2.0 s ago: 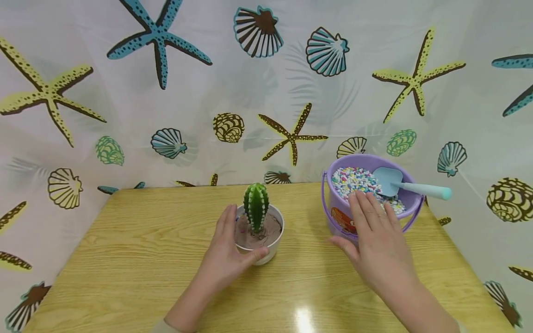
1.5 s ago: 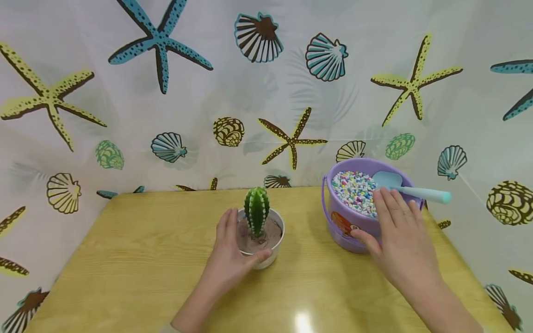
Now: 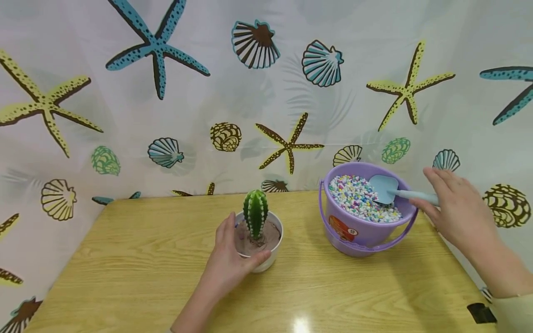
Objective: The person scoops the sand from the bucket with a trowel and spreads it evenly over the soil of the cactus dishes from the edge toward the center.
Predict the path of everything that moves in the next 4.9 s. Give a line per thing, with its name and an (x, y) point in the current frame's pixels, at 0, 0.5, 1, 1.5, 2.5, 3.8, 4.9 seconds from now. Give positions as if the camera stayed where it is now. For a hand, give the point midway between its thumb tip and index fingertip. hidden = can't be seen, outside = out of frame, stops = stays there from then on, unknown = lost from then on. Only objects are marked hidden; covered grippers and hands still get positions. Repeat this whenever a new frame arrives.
right hand: (389, 183) (389, 189) (387, 188) (388, 190) (382, 190) stops

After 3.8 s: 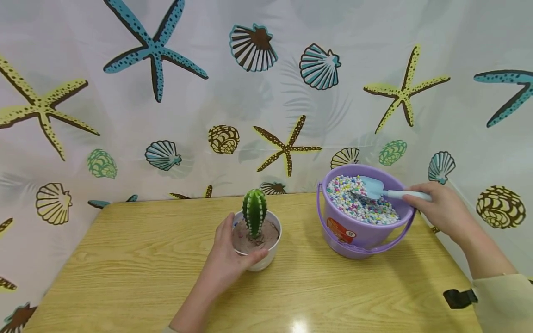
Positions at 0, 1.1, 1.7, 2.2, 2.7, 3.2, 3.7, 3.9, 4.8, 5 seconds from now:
light blue plastic trowel: (389, 193) (390, 195) (391, 195) (388, 194) (382, 196) (372, 198) (361, 202) (355, 205) (330, 215) (326, 216)
right hand: (376, 191) (379, 194) (380, 194) (377, 193) (371, 194) (363, 197) (353, 201) (347, 203) (325, 210) (320, 211)

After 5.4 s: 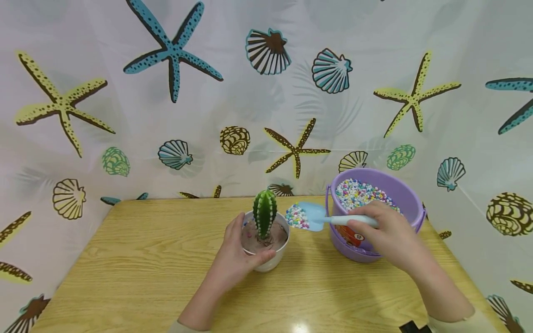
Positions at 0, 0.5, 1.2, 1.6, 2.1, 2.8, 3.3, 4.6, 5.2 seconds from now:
light blue plastic trowel: (330, 219) (322, 221) (316, 223) (314, 224) stops
right hand: (325, 214) (317, 215) (311, 216) (309, 217) stops

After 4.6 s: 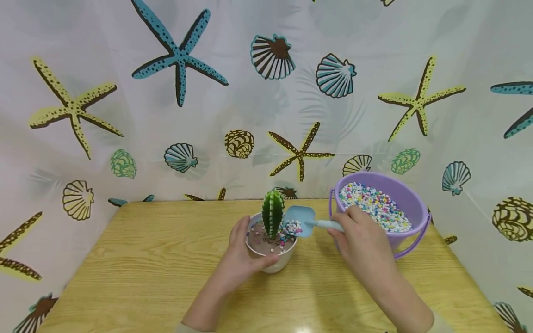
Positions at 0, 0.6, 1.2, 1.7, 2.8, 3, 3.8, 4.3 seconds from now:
light blue plastic trowel: (316, 223) (315, 223) (313, 224) (314, 224) (317, 225) (321, 223) (348, 213) (379, 205)
right hand: (310, 220) (310, 221) (306, 222) (308, 223) (311, 222) (316, 221) (342, 213) (370, 204)

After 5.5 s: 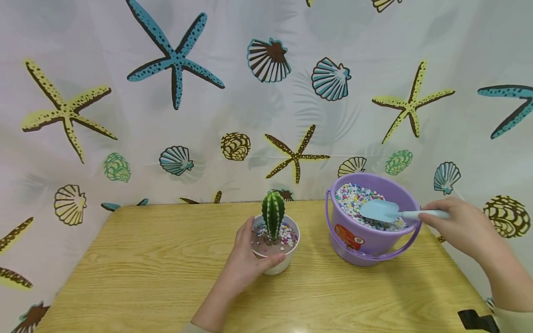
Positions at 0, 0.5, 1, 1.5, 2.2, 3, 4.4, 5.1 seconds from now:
light blue plastic trowel: (401, 215) (386, 211) (379, 209) (379, 208) (378, 206) (379, 204) (383, 204) (385, 206)
right hand: (391, 208) (374, 206) (365, 203) (366, 204) (365, 201) (368, 200) (373, 204) (375, 205)

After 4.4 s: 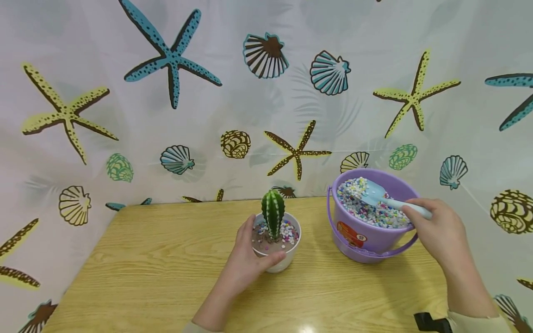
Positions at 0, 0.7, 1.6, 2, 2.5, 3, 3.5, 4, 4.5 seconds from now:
light blue plastic trowel: (386, 201) (388, 203) (358, 213) (345, 220) (334, 228) (328, 231) (323, 233) stops
right hand: (376, 201) (378, 202) (353, 210) (341, 217) (332, 222) (324, 226) (318, 226) stops

